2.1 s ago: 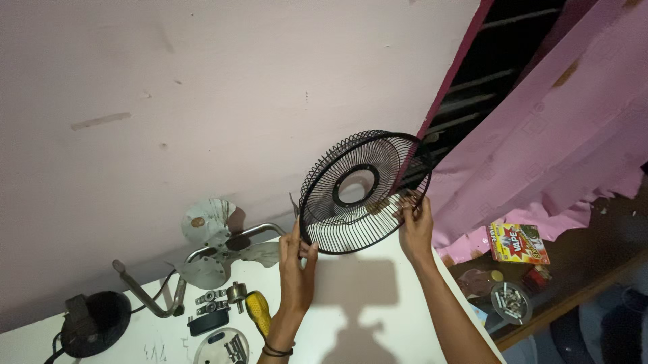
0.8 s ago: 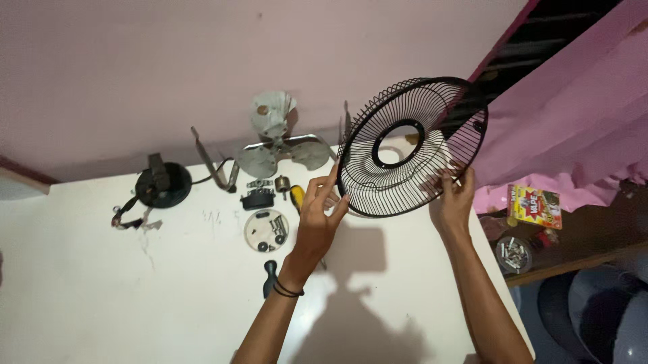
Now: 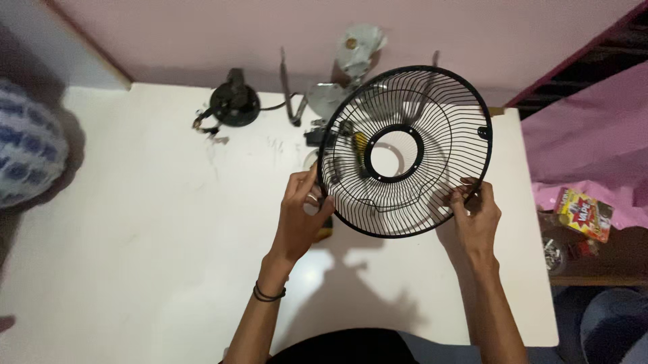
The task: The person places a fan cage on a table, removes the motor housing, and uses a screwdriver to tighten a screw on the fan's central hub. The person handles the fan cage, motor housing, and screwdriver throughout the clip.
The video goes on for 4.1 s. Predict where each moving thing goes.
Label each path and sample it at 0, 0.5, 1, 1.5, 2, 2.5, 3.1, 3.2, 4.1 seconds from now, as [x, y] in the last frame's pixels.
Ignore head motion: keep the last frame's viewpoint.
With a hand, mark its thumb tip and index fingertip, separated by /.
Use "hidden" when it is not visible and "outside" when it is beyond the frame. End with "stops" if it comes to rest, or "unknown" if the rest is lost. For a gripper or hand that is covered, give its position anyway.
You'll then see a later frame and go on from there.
black wire fan cage: [403, 152] [295, 206] [224, 248] [214, 261] [216, 263] [214, 265] [210, 270] [212, 268] [214, 265]
left hand: [334, 199]/[318, 158] [238, 265]/[214, 226] [169, 311]/[141, 282] [153, 310]/[130, 293] [151, 321]/[144, 300] [148, 317]/[137, 297] [145, 315]/[137, 298] [145, 316]/[138, 300] [148, 307]/[145, 296]
right hand: [456, 192]/[463, 185] [362, 220]/[367, 199] [296, 244]/[301, 239] [286, 253]/[298, 232] [283, 250]/[296, 232] [286, 250]/[295, 234] [277, 236]/[278, 216] [280, 230]/[282, 213] [269, 233]/[275, 227]

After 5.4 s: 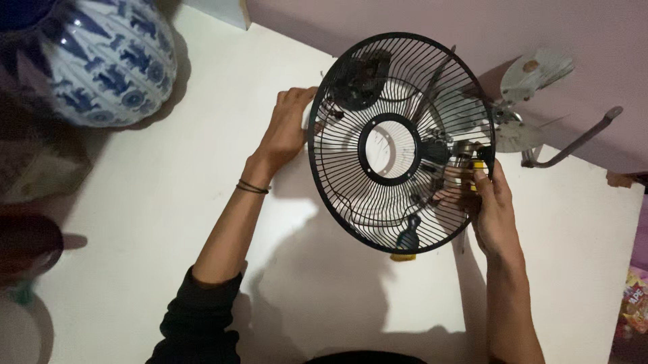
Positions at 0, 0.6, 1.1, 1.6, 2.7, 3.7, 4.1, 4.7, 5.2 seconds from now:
black wire fan cage: [399, 145] [407, 131] [404, 127] [388, 134] [315, 205] [301, 211] [311, 213] [306, 235] [315, 219]
metal fan motor with wires: [364, 73] [373, 74] [365, 76] [339, 110] [303, 210] [308, 205] [317, 206] [308, 212] [314, 205]
round black motor housing: [355, 84] [362, 84] [356, 86] [334, 122] [297, 221] [297, 217] [300, 214] [294, 211] [295, 212]
left hand: [324, 123]/[319, 88] [360, 88]/[360, 51] [349, 80]/[355, 54] [329, 123]/[330, 100] [278, 246]/[279, 226] [269, 262]/[272, 241] [276, 254]/[278, 236] [287, 252]/[287, 239] [290, 242]/[288, 229]
right hand: [479, 170]/[468, 153] [486, 151]/[479, 135] [483, 150]/[479, 132] [471, 159]/[467, 139] [401, 224]/[400, 196] [388, 221]/[382, 195] [394, 224]/[389, 196] [392, 238]/[388, 210] [398, 237]/[397, 209]

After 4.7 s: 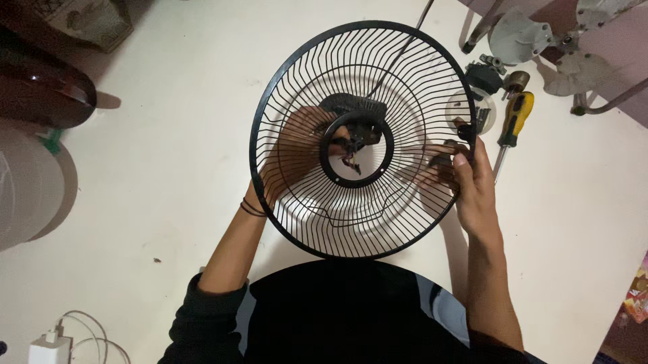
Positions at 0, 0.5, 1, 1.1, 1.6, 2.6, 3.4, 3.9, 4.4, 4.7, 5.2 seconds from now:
black wire fan cage: [361, 142] [373, 129] [368, 125] [366, 126] [361, 115] [365, 114] [364, 115] [361, 116] [359, 119] [353, 124] [351, 121]
round black motor housing: [351, 117] [348, 123] [348, 125] [347, 127] [347, 128] [351, 134] stops
left hand: [343, 150]/[345, 137] [341, 149]/[343, 132] [334, 151]/[338, 131] [331, 151]/[335, 131] [323, 154]/[330, 136] [359, 106]/[373, 102] [366, 110]/[380, 105] [362, 115]/[381, 108] [362, 124]/[381, 110] stops
right hand: [459, 153]/[457, 128] [463, 156]/[463, 131] [457, 150]/[461, 129] [457, 149]/[459, 128] [453, 131]/[448, 109] [456, 125]/[452, 101] [464, 110]/[457, 87] [458, 96]/[450, 82] [446, 106]/[438, 92] [434, 111]/[426, 104] [427, 114]/[440, 94]

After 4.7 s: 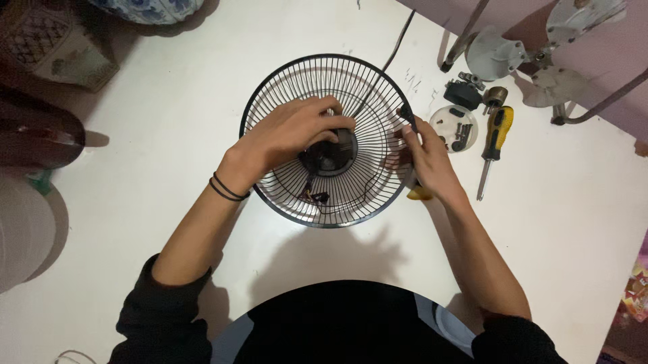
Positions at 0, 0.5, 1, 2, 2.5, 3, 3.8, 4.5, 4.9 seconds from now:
left hand: [335, 141]/[351, 125] [337, 139]/[351, 127] [322, 126]/[350, 122] [338, 3]/outside outside [297, 15]/outside outside [309, 72]/[317, 60] [303, 154]/[308, 137]
right hand: [405, 125]/[400, 119] [398, 129]/[412, 109] [378, 125]/[400, 92] [267, 262]/[265, 244] [260, 321]/[254, 313] [176, 269]/[185, 235] [253, 279]/[250, 255] [325, 207]/[311, 197] [378, 119]/[389, 100]

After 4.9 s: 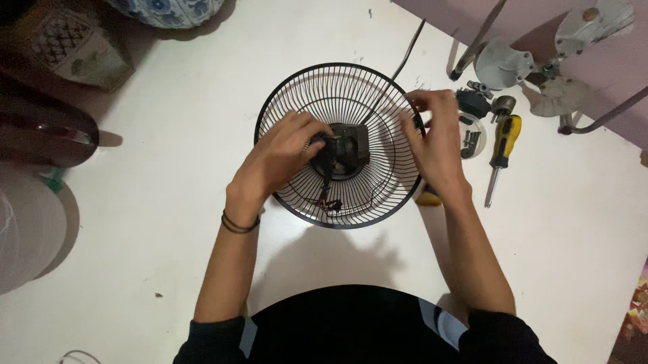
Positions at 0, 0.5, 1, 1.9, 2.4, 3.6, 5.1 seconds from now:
left hand: [321, 148]/[327, 132] [314, 161]/[331, 138] [350, 176]/[348, 129] [345, 167]/[347, 124] [342, 166]/[344, 123] [349, 166]/[347, 118] [353, 165]/[352, 118]
right hand: [396, 117]/[408, 98] [407, 157]/[413, 143] [414, 172]/[404, 150] [410, 176]/[408, 146] [410, 172]/[409, 142] [394, 170]/[405, 143] [400, 179]/[409, 152]

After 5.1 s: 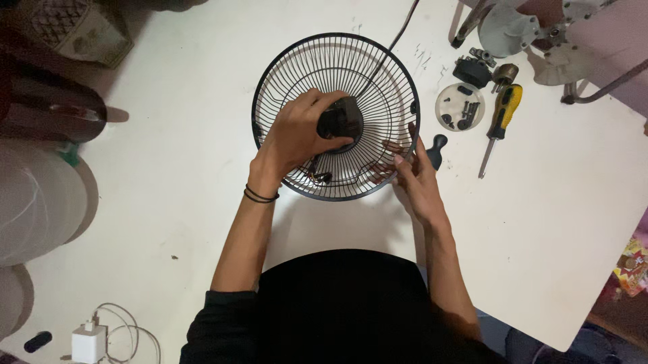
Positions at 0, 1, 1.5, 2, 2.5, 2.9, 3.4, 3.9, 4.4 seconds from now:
metal fan motor with wires: [341, 120] [343, 116] [367, 110] [389, 112] [385, 121] [391, 126] [390, 139] stops
left hand: [348, 145]/[345, 97] [315, 121]/[322, 102] [322, 137]/[319, 105] [326, 139]/[318, 108] [325, 137]/[320, 106] [324, 137]/[321, 102] [324, 136]/[321, 104] [290, 128]/[307, 94] [324, 137]/[315, 104]
right hand: [397, 157]/[407, 129] [352, 114]/[362, 98] [372, 112]/[383, 96] [393, 118]/[409, 101] [390, 130]/[406, 112] [397, 136]/[423, 126] [392, 144]/[419, 147] [413, 124]/[413, 123] [414, 127]/[412, 122]

